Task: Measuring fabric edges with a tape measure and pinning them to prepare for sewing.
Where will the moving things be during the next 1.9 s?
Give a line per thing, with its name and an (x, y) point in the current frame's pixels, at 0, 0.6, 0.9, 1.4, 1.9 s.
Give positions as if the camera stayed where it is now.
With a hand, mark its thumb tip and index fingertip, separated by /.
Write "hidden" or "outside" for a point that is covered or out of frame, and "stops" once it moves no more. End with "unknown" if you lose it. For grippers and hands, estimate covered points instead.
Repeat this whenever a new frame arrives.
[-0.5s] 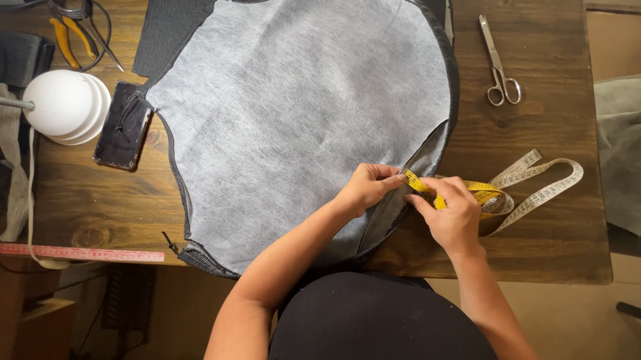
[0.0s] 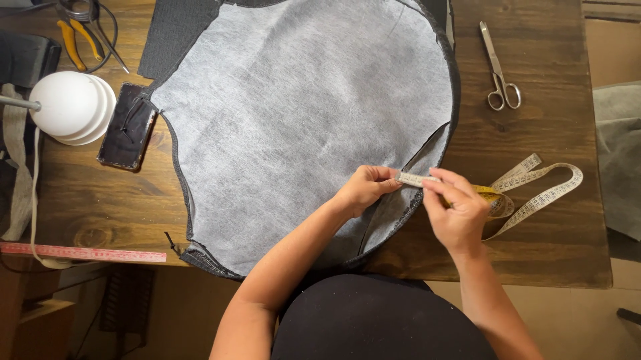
right hand: (427, 184)/(424, 181) (417, 188)/(420, 186) (417, 188)/(421, 187) (427, 189)/(429, 186) (426, 182)/(442, 169)

